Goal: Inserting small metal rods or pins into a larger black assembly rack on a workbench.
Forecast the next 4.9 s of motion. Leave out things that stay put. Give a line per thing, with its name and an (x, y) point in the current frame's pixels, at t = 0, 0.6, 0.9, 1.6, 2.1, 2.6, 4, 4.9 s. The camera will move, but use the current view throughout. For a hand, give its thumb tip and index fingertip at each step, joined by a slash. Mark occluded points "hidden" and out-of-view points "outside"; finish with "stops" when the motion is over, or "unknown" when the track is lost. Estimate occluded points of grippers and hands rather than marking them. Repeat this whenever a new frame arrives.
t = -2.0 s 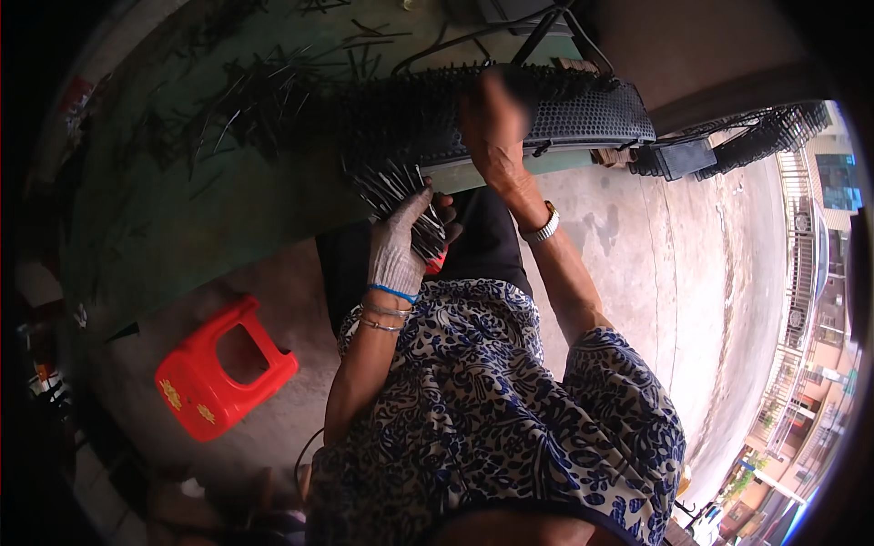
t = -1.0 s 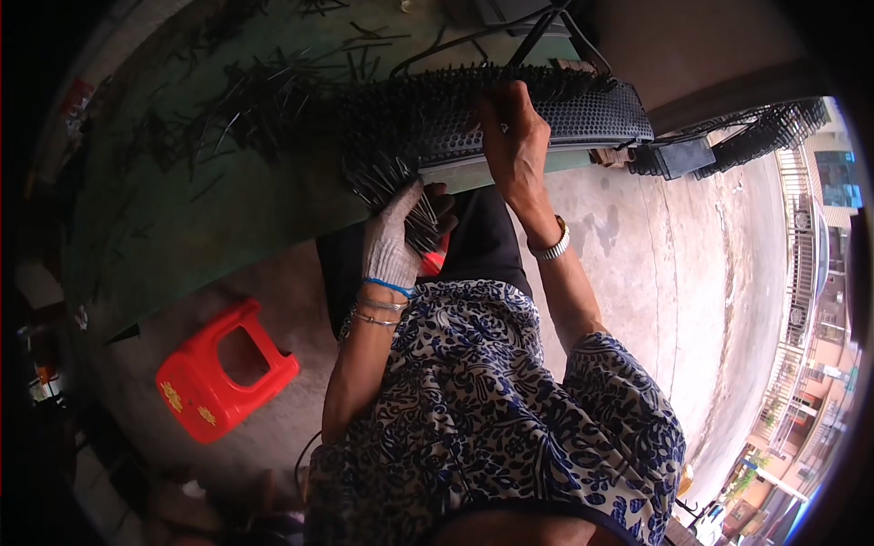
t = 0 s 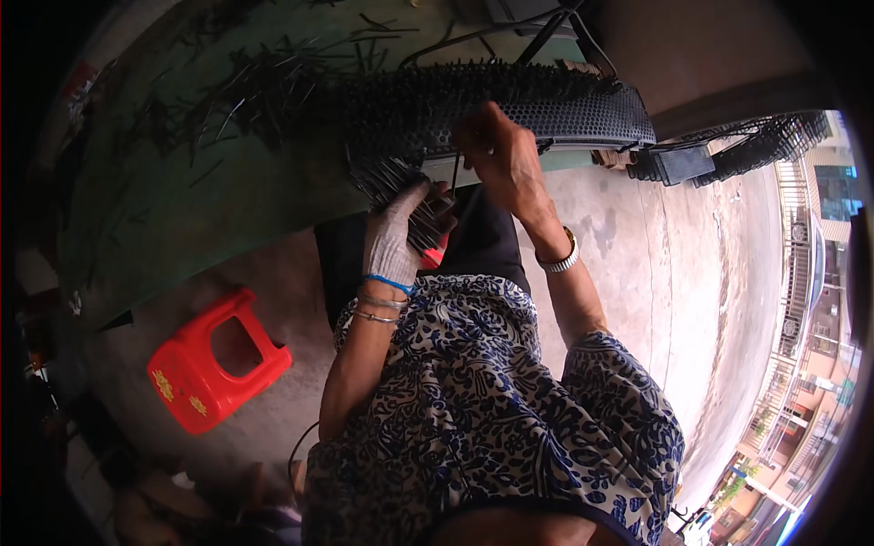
left hand: (424, 181)/(430, 179) (425, 181)/(430, 185) (428, 188)/(433, 191) (433, 191)/(437, 190) (433, 188)/(438, 189) (436, 189)/(441, 192) (442, 187)/(444, 187) (432, 185)/(437, 185)
right hand: (458, 134)/(460, 131) (468, 97)/(471, 93) (445, 107)/(450, 105) (442, 131)/(449, 123) (494, 91)/(495, 90) (454, 96)/(452, 87) (461, 120)/(459, 112) (469, 104)/(470, 103)

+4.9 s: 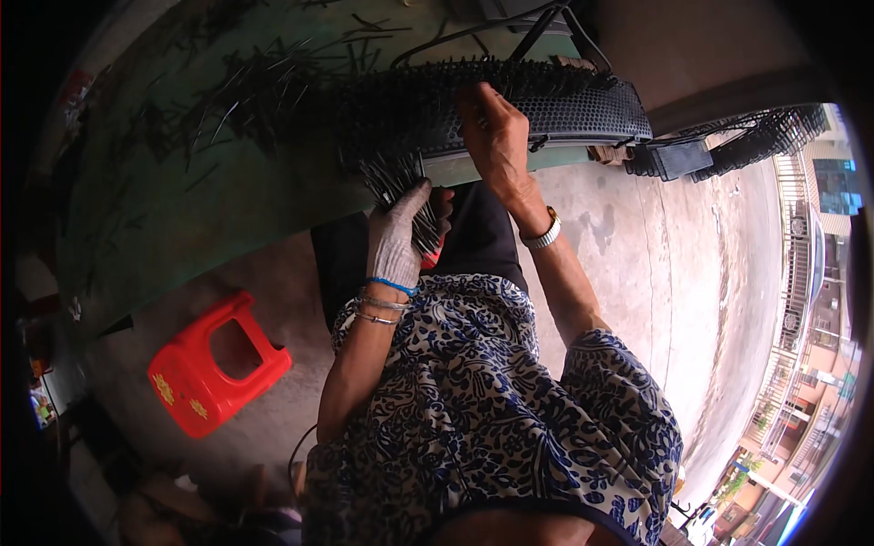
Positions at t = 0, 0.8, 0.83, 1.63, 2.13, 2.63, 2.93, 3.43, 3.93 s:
right hand: (463, 101)/(464, 100) (468, 101)/(469, 99) (465, 102)/(465, 100) (446, 160)/(444, 159) (493, 82)/(492, 81) (459, 93)/(460, 85) (459, 101)/(463, 97) (490, 101)/(491, 100) (462, 110)/(463, 99)

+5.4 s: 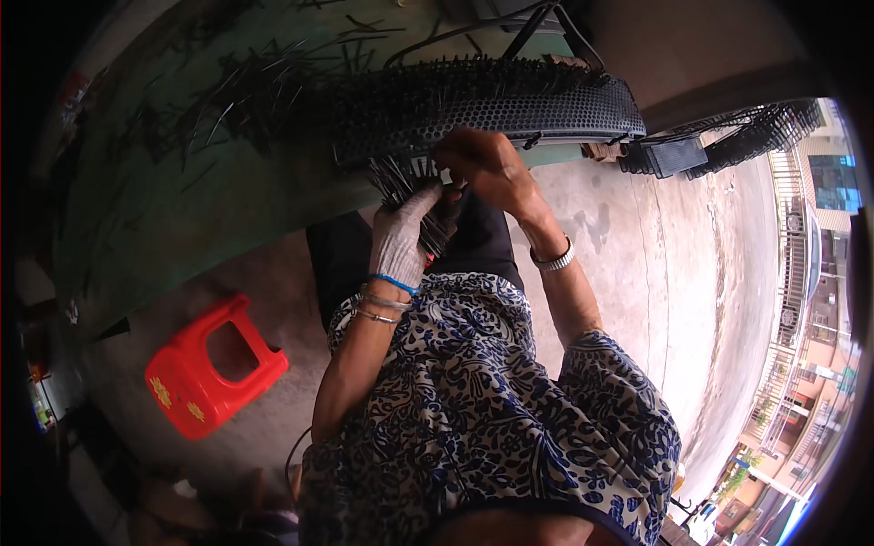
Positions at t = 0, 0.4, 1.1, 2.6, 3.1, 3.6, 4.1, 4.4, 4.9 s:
bundle of thin dark metal rods: (410, 194) (402, 195) (398, 200) (350, 224) (349, 228) (342, 230) (345, 230) (346, 226) (354, 223)
left hand: (433, 185)/(436, 182) (425, 183)/(429, 181) (422, 190)/(428, 194) (358, 197)/(372, 191) (357, 202)/(367, 199) (347, 202)/(357, 200) (353, 203)/(363, 201) (362, 202)/(370, 197) (378, 204)/(390, 200)
right hand: (442, 156)/(438, 151) (471, 94)/(474, 94) (453, 105)/(451, 97) (394, 110)/(394, 108) (372, 112)/(370, 107) (357, 130)/(344, 119) (352, 127)/(342, 111) (358, 181)/(350, 166) (371, 175)/(365, 175)

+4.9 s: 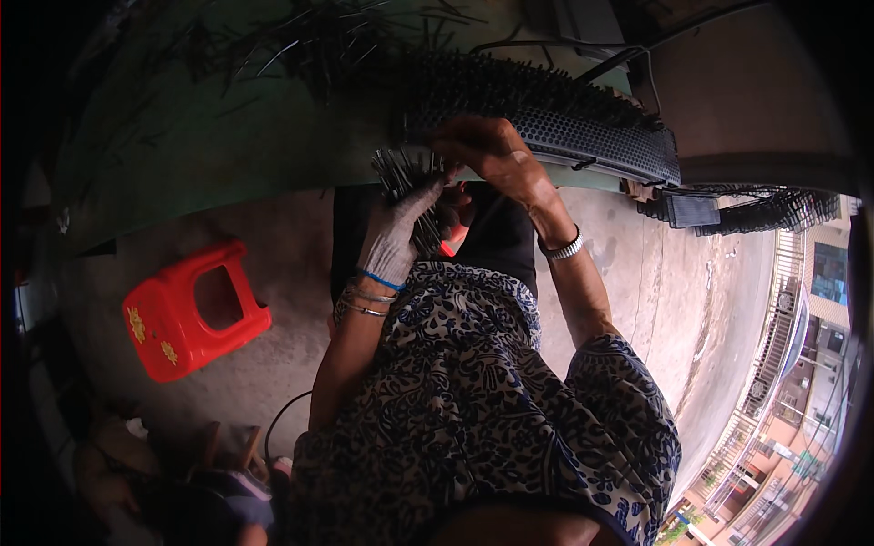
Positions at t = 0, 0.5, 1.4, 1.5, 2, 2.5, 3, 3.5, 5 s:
bundle of thin dark metal rods: (410, 192) (373, 192) (327, 147) (336, 152) (395, 196) (403, 197) (407, 196) (407, 196) (412, 204)
left hand: (440, 180)/(451, 180) (393, 164)/(400, 162) (337, 120)/(344, 129) (346, 126)/(354, 134) (411, 173)/(423, 172) (429, 187)/(435, 197) (424, 189)/(436, 189) (431, 208)/(441, 188) (445, 199)/(447, 199)
right hand: (444, 149)/(436, 148) (477, 107)/(474, 104) (485, 89)/(481, 82) (484, 89)/(480, 82) (461, 107)/(454, 94) (451, 107)/(449, 96) (445, 103)/(443, 88) (446, 101)/(440, 83) (452, 99)/(447, 84)

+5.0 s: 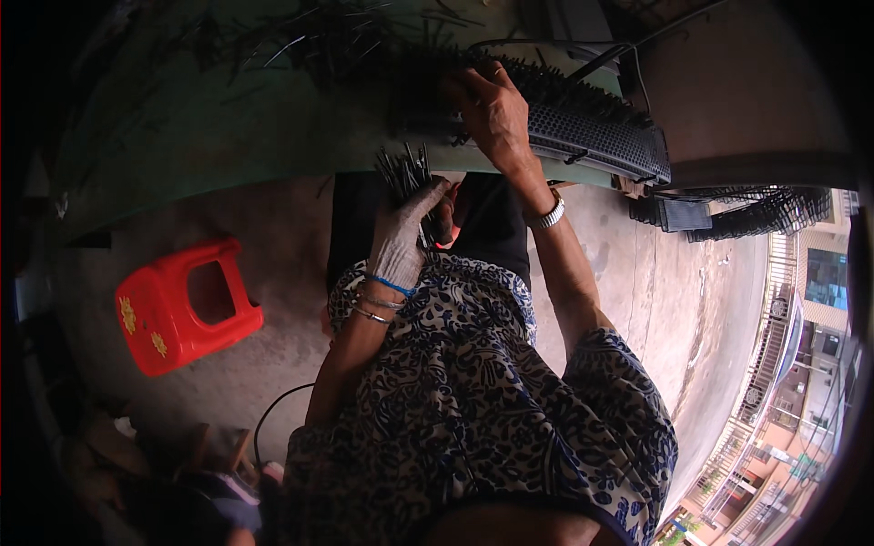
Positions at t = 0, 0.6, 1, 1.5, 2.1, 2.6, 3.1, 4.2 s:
bundle of thin dark metal rods: (411, 188) (410, 187) (417, 184) (428, 177) (412, 173) (413, 173) (395, 178) (408, 189)
left hand: (443, 184)/(445, 186) (441, 185)/(443, 188) (441, 175)/(447, 187) (456, 174)/(463, 180) (438, 161)/(449, 163) (437, 167)/(447, 176) (418, 160)/(425, 160) (432, 186)/(440, 187)
right hand: (451, 92)/(447, 78) (447, 88)/(452, 82) (445, 91)/(448, 81) (457, 142)/(452, 136) (492, 85)/(497, 78) (462, 107)/(465, 95) (480, 104)/(480, 98) (425, 91)/(427, 75)

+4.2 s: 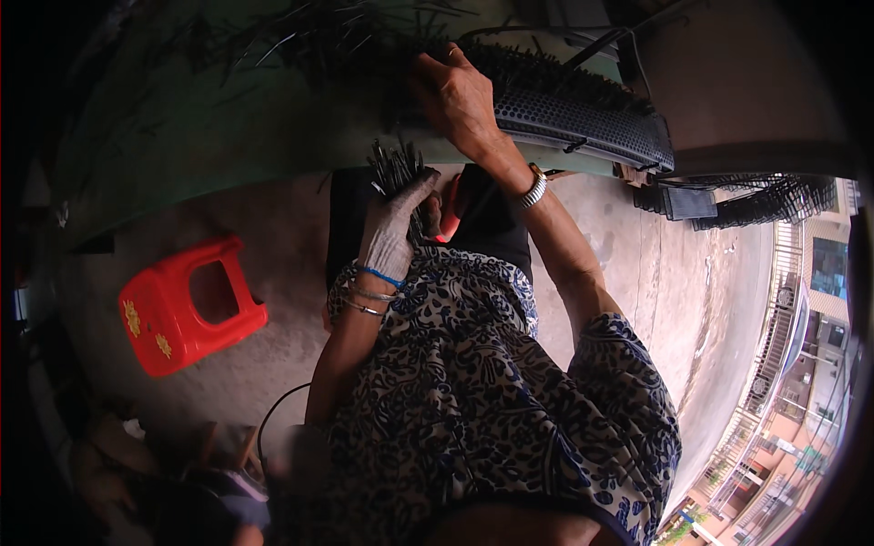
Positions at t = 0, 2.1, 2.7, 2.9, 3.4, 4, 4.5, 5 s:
left hand: (426, 179)/(434, 179) (403, 166)/(415, 179) (424, 169)/(434, 173) (414, 165)/(425, 165) (414, 164)/(427, 163) (422, 165)/(432, 169) (425, 162)/(437, 166) (434, 162)/(443, 170)
right hand: (415, 83)/(418, 66) (434, 74)/(441, 68) (435, 143)/(427, 137) (455, 113)/(452, 107) (445, 83)/(450, 79) (436, 78)/(442, 71) (437, 140)/(434, 138) (475, 73)/(476, 69)

